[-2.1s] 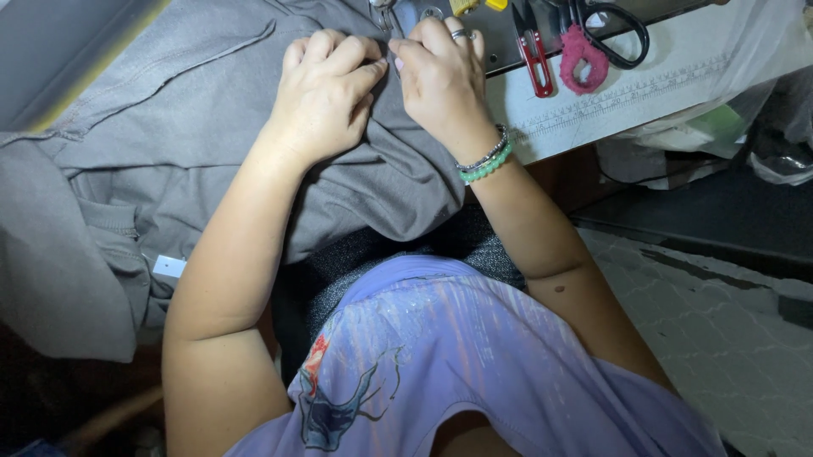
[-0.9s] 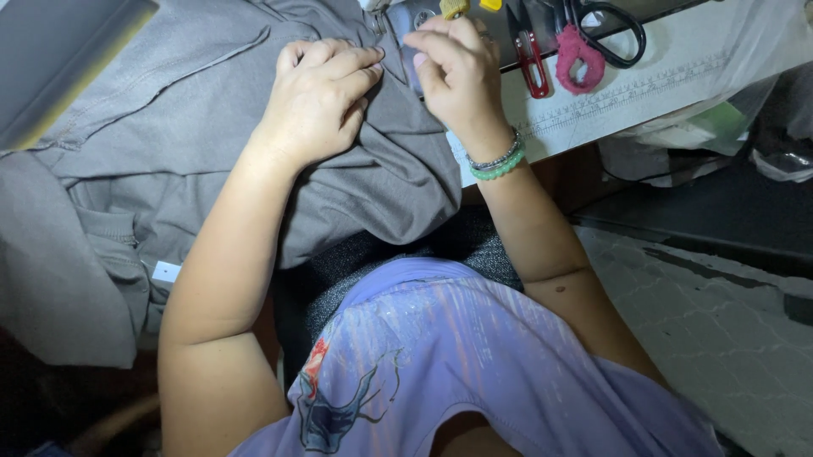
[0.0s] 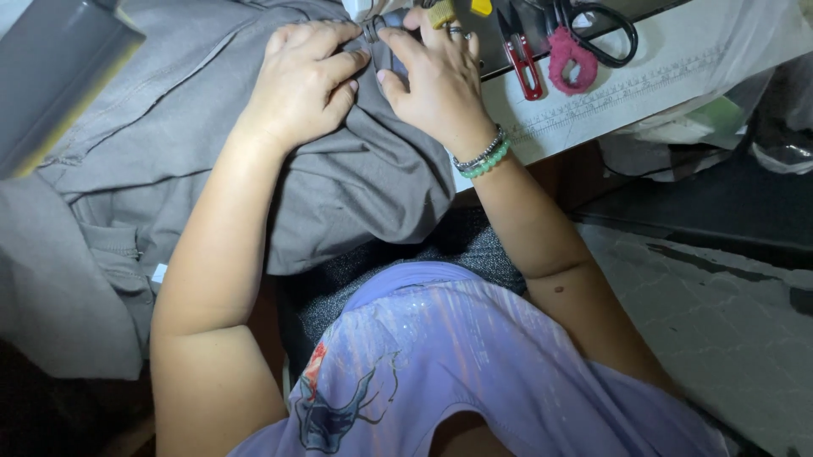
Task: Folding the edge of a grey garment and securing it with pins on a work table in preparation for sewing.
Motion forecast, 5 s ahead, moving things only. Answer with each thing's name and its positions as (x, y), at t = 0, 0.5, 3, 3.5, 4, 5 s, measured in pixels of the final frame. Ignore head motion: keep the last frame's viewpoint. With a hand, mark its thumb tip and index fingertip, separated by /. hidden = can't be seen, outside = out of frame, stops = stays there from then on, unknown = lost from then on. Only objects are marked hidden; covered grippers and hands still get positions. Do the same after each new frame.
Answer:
grey garment: (203, 146) (207, 148) (203, 144) (198, 150) (198, 153) (178, 159)

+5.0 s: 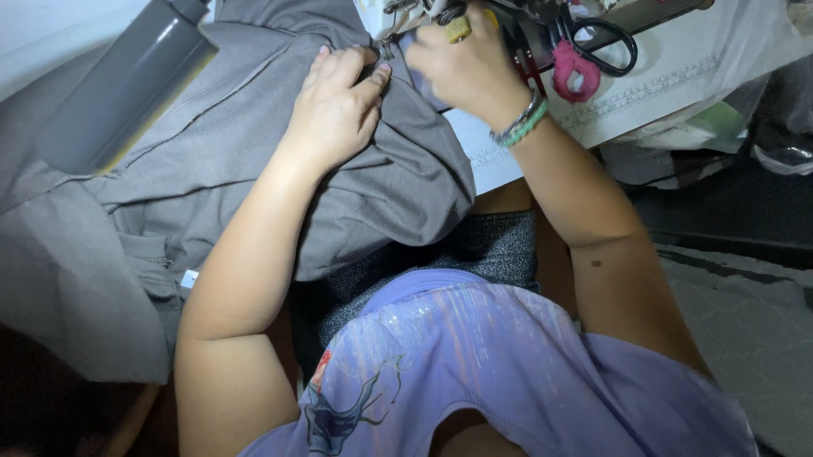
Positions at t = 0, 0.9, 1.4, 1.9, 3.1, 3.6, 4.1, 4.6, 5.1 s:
grey garment: (231, 163) (270, 287) (285, 294) (319, 304) (239, 210) (192, 228) (246, 219) (274, 227) (268, 233)
left hand: (376, 97)/(388, 69) (398, 102)/(402, 93) unknown
right hand: (429, 50)/(425, 61) (444, 187)/(444, 184) (432, 228)/(428, 212) (482, 96)/(462, 99) unknown

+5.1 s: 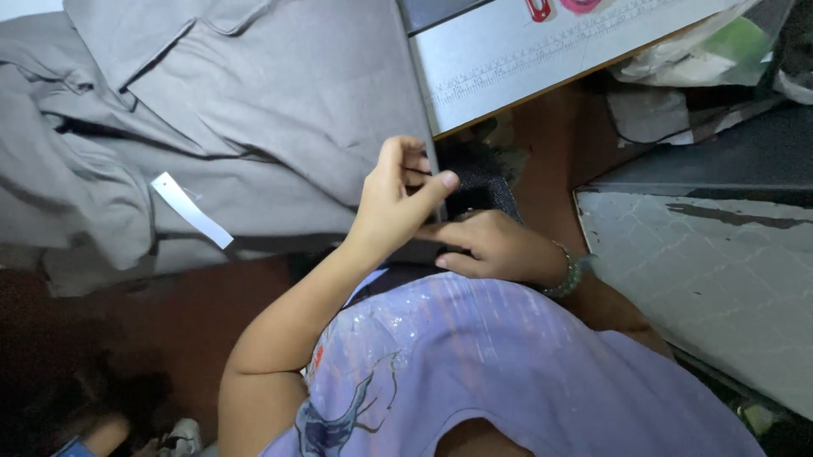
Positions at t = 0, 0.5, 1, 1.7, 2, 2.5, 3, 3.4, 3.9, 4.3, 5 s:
grey garment: (229, 127) (230, 130) (236, 130) (258, 117) (260, 116) (259, 115) (255, 117) (254, 120) (256, 120) (253, 124) (243, 121)
left hand: (448, 178)/(418, 147) (417, 184)/(420, 174) (428, 102)/(428, 52) (436, 121)/(418, 64) (435, 121)/(423, 60) (437, 121)/(424, 66) (429, 127)/(419, 76) (426, 132)/(416, 77) (424, 134)/(411, 85) (429, 104)/(420, 62) (433, 124)/(417, 67)
right hand: (430, 264)/(429, 252) (445, 157)/(447, 140) (454, 158)/(449, 145) (456, 166)/(455, 154) (446, 171)/(446, 153) (458, 85)/(443, 62) (433, 66)/(411, 37) (428, 94)/(413, 48) (433, 104)/(415, 53) (435, 101)/(419, 58) (407, 48)/(385, 3)

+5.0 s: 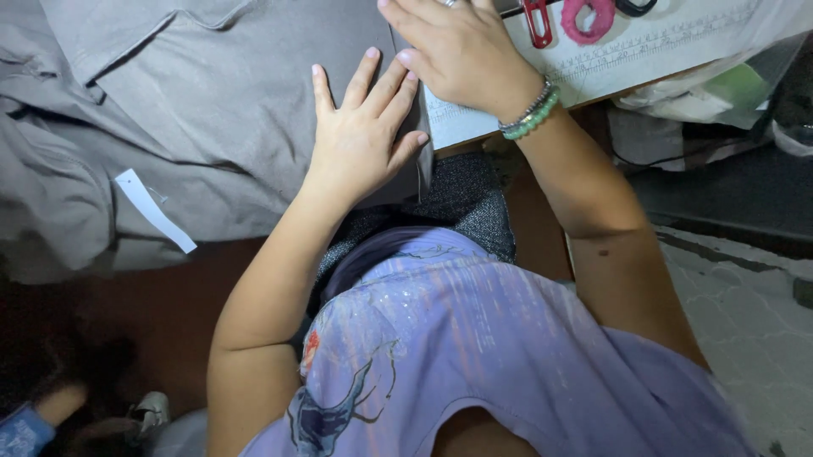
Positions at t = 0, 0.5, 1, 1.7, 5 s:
grey garment: (216, 124) (211, 117) (204, 119) (204, 117) (178, 100)
left hand: (424, 138)/(413, 77) (410, 126)/(389, 69) (375, 29)/outside (375, 47)/outside (372, 54)/outside
right hand: (404, 57)/(384, 6) (418, 109)/(400, 67) (417, 110)/(400, 63) (411, 123)/(399, 78) (400, 107)/(407, 48)

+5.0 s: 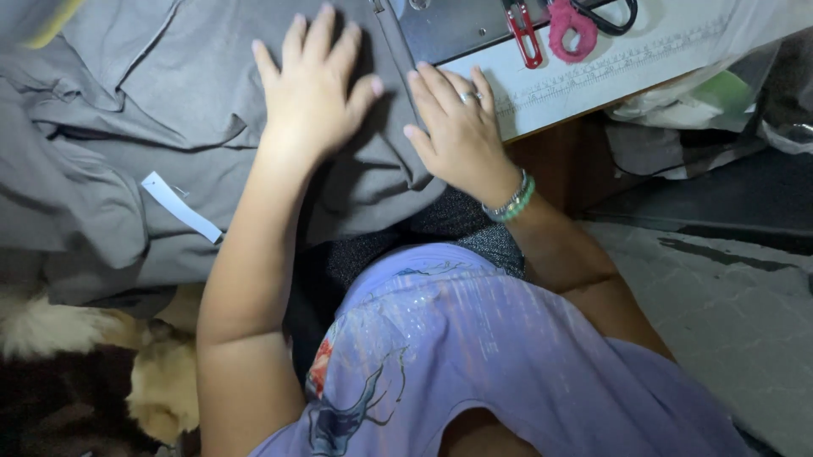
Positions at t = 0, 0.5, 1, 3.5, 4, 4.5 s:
grey garment: (210, 133) (241, 138) (244, 143) (276, 106) (221, 114) (253, 156)
left hand: (378, 84)/(355, 27) (67, 166)/(59, 167) (126, 39)/(102, 66) (196, 210)/(152, 184) (39, 177)/outside unknown
right hand: (406, 129)/(410, 78) (451, 154)/(465, 148) (461, 154)/(459, 145) unknown

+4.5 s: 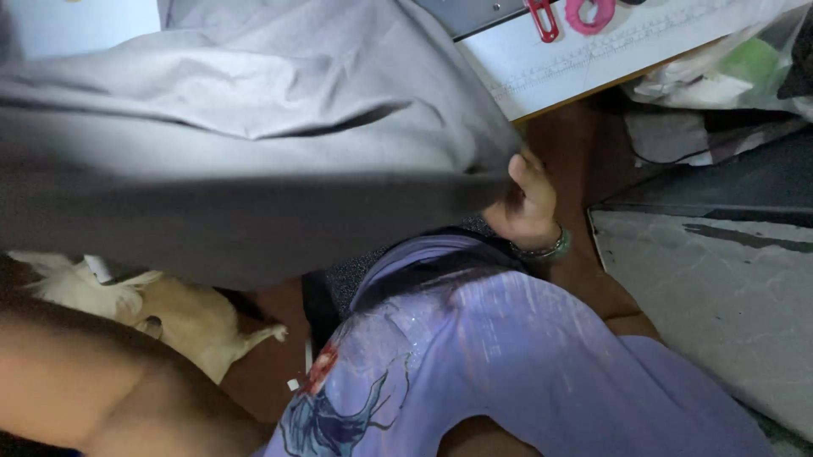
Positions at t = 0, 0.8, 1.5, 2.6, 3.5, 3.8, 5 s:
grey garment: (254, 146) (238, 100) (277, 140) (314, 137) (288, 154) (289, 159) (287, 164)
right hand: (502, 175)/(484, 162) (381, 189)/(381, 168) (405, 281)/(427, 274) (431, 249)/(411, 225) (434, 243)/(440, 239) (444, 255)/(441, 256) unknown

